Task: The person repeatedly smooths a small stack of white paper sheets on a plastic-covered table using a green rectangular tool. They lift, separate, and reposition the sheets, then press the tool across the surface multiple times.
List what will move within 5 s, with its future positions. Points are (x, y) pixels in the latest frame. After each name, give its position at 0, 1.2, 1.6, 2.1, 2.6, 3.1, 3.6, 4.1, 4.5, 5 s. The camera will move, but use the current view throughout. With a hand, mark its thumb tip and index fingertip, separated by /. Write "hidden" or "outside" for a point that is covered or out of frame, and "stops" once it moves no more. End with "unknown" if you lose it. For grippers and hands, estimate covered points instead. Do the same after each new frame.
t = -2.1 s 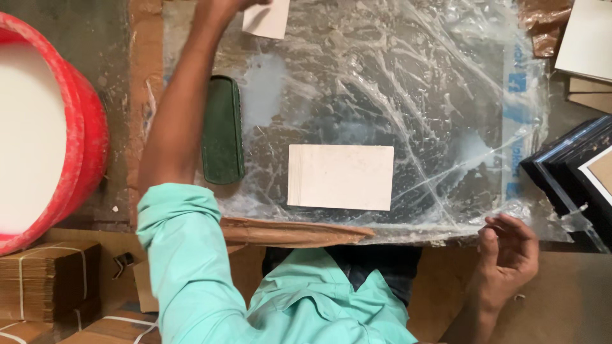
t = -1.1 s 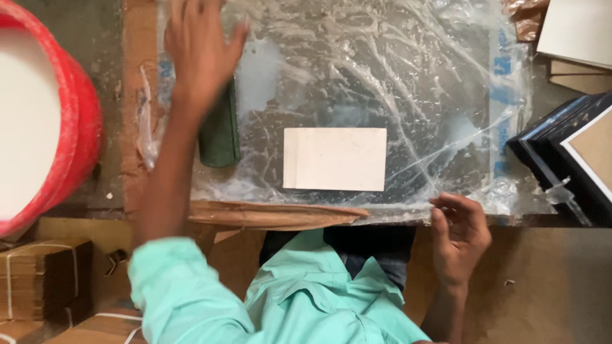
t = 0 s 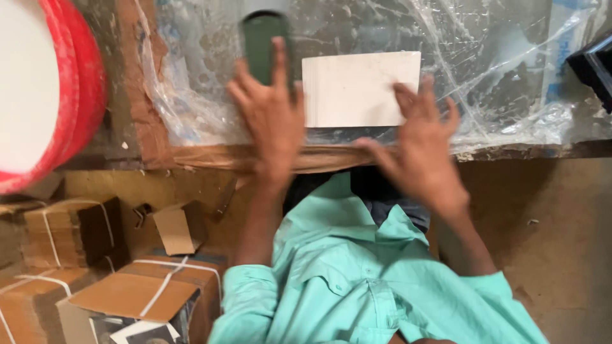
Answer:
green rectangular tool: (268, 67) (230, 45) stops
white paper sheet: (364, 90) (364, 90) (364, 90) (364, 90) (364, 74) (362, 77) (367, 76) (368, 78) (357, 72) (360, 75)
left hand: (305, 84)/(293, 37) (313, 104)/(304, 77) (335, 124)/(336, 112) (330, 125)/(333, 115) (329, 123)/(330, 113) (344, 124)/(339, 116) (392, 91)/(381, 88) (392, 77)/(381, 80) (361, 69)/(348, 72) (352, 82)/(355, 77)
right hand: (357, 140)/(392, 89) (395, 97)/(421, 67) (401, 89)/(423, 63) (404, 84)/(422, 61) (416, 71)/(425, 72) (414, 75)/(421, 80) (404, 88)/(407, 87) (410, 92)/(404, 85) (411, 95)/(408, 87) (378, 83)/(379, 65)

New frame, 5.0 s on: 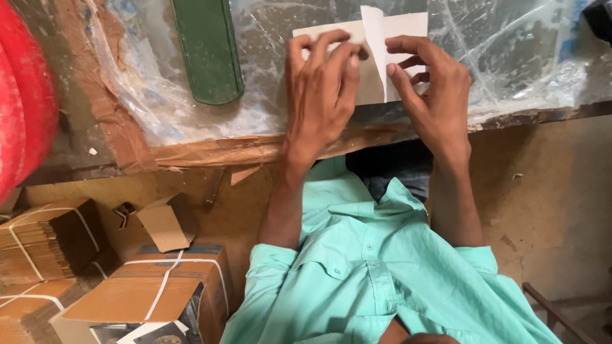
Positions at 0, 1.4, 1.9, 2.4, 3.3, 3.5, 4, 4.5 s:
green rectangular tool: (208, 29) (208, 29) (208, 29) (208, 29) (208, 29) (200, 11) (376, 29) (377, 50)
white paper sheet: (371, 57) (404, 57) (413, 49) (404, 69) hidden hidden hidden hidden
left hand: (358, 63)/(361, 56) (232, 121)/(238, 99) (230, 116)/(233, 97) (235, 115)/(233, 98) (220, 63)/(172, 45) (239, 25)/outside (362, 57)/(378, 3) (399, 71)/(389, 22)
right hand: (389, 63)/(390, 41) (419, 59)/(405, 44) (427, 63)/(393, 39) (417, 81)/(390, 58) (371, 65)/(388, 0) (406, 89)/(419, 38) (401, 87)/(426, 56) (309, 122)/(309, 76)

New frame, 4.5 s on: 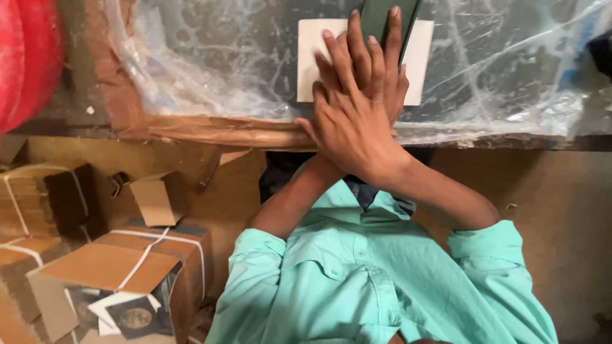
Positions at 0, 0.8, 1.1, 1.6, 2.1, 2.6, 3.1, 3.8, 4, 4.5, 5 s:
green rectangular tool: (382, 40) (211, 3) (211, 3) (211, 3) (211, 3) (211, 3) (211, 3) (278, 31) (395, 26) outside outside
white paper sheet: (366, 62) (366, 62) (366, 62) (360, 57) (362, 57) (387, 93) hidden hidden hidden hidden hidden
left hand: (403, 66)/(396, 14) (246, 30)/outside (322, 88)/(337, 64) (312, 97)/(325, 80) (308, 98)/(320, 79) (299, 99)/(307, 79) (266, 39)/outside (312, 68)/(316, 9) (405, 78)/(420, 22) (362, 39)/outside (321, 87)/(335, 73)
right hand: (309, 104)/(315, 59) (408, 96)/(438, 69) (417, 94)/(433, 68) (392, 74)/(375, 58) (348, 63)/(379, 40) (386, 72)/(387, 65) (390, 64)/outside (373, 109)/(434, 37) (308, 121)/(340, 82) (377, 109)/(426, 52) (404, 99)/(431, 62)

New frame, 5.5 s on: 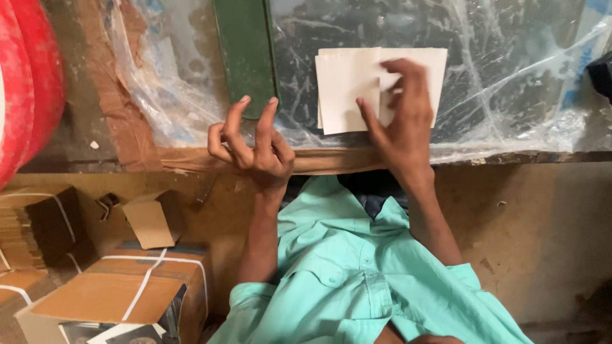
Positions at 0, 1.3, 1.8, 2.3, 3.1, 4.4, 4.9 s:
white paper sheet: hidden hidden hidden outside (412, 147) (400, 129) (400, 132)
right hand: (356, 103)/(373, 74) (419, 98)/(443, 62) (446, 139)/(460, 116) (528, 151)/(487, 110) (434, 144)/(444, 134) (433, 126)/(437, 127) (430, 128)/(439, 128)

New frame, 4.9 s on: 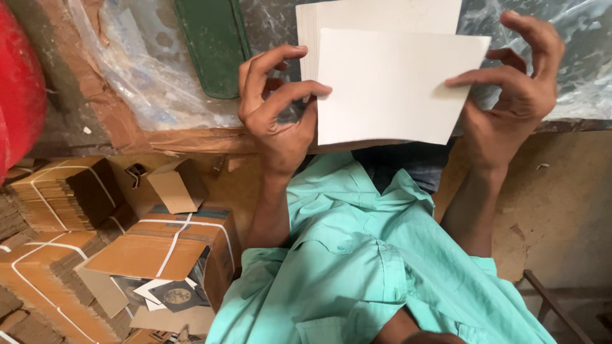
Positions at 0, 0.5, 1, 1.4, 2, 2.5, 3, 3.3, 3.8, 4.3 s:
green rectangular tool: (213, 21) (213, 21) (213, 21) (213, 21) (213, 21) (213, 21) (367, 31) (251, 34) (519, 44) (175, 5)
white paper sheet: (396, 88) (384, 55) (395, 88) (405, 66) (392, 60) (389, 50) stops
left hand: (325, 97)/(324, 85) (325, 69)/(303, 34) (328, 93)/(328, 88) (309, 86)/(327, 66) (334, 73)/(329, 55) (310, 66)/(292, 52) (376, 54)/outside (311, 72)/(291, 9) (497, 71)/(539, 7) (228, 12)/outside
right hand: (446, 77)/(455, 77) (435, 55)/(447, 47) (465, 101)/(467, 94) (464, 67)/(480, 53) (434, 76)/(481, 23) (418, 70)/(485, 8) (433, 71)/(463, 26) (394, 106)/(459, 28) (315, 138)/(329, 85) (407, 125)/(457, 83)

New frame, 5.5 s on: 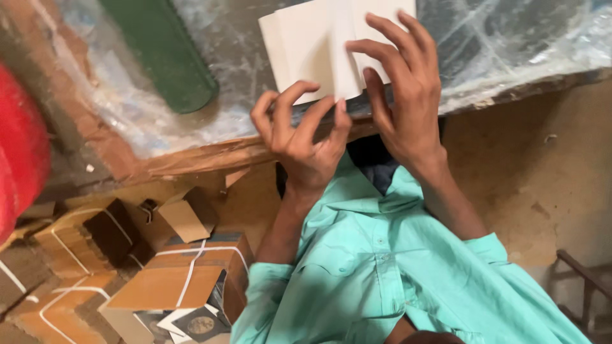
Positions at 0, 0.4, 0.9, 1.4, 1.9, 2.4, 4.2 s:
green rectangular tool: (158, 40) (158, 40) (158, 40) outside (367, 12) (370, 10) hidden
white paper sheet: (335, 50) (316, 54) hidden hidden hidden hidden hidden
left hand: (337, 105)/(330, 103) (235, 150)/(241, 141) (193, 115)/(200, 101) outside (351, 43)/outside (411, 70)/(410, 17) unknown
right hand: (371, 73)/(358, 52) (319, 68)/(350, 25) outside (402, 69)/(410, 12) (401, 60)/(427, 11) (307, 105)/(304, 56) unknown

